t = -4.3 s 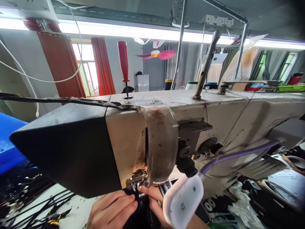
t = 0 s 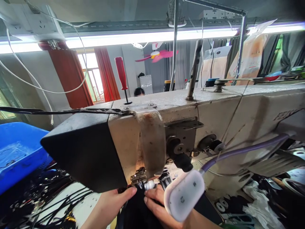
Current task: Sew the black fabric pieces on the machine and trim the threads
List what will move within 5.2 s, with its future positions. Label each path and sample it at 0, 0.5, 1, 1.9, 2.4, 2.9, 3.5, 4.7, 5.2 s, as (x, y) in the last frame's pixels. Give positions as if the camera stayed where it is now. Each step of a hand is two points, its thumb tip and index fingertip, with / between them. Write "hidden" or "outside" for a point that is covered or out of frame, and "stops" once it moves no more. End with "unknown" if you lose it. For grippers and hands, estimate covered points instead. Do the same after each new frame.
black fabric piece: (136, 213) (138, 210) (138, 210) (141, 212) (143, 213) (146, 214) (148, 215) hidden hidden
right hand: (161, 208)/(148, 203) (156, 205)/(148, 203) (155, 204)/(147, 203) (155, 205)/(147, 201) (196, 203)/(197, 183) (188, 199)/(194, 181) (184, 199)/(191, 181) unknown

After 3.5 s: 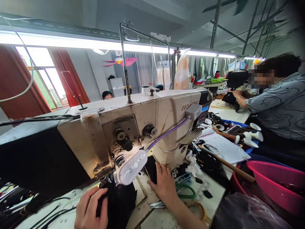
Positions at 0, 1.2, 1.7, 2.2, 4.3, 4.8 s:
black fabric piece: (119, 200) hidden hidden (123, 211) (117, 202) (115, 207)

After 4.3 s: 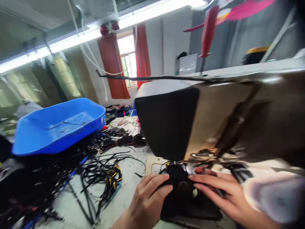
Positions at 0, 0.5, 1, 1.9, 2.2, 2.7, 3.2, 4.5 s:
black fabric piece: (186, 196) (180, 196) (175, 196) (179, 196) (179, 194) (183, 194) (186, 195) (187, 194)
short black strap: hidden (87, 225) (112, 185) (176, 170) (178, 169) (175, 167) (180, 170) (181, 171)
left hand: (158, 191)/(167, 190) (82, 227)/(87, 225) (111, 186)/(111, 183) (175, 171)/(175, 173) (178, 169)/(176, 169) (171, 170)/(171, 170) (169, 175)/(180, 175) (170, 175)/(177, 174)

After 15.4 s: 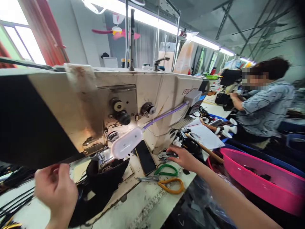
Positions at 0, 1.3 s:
black fabric piece: (99, 188) (103, 178)
small teal thread snips: (166, 155) (121, 173)
left hand: (73, 159)/(76, 157) (101, 160)/(102, 167)
right hand: (166, 157)/(166, 153) (114, 174)/(118, 176)

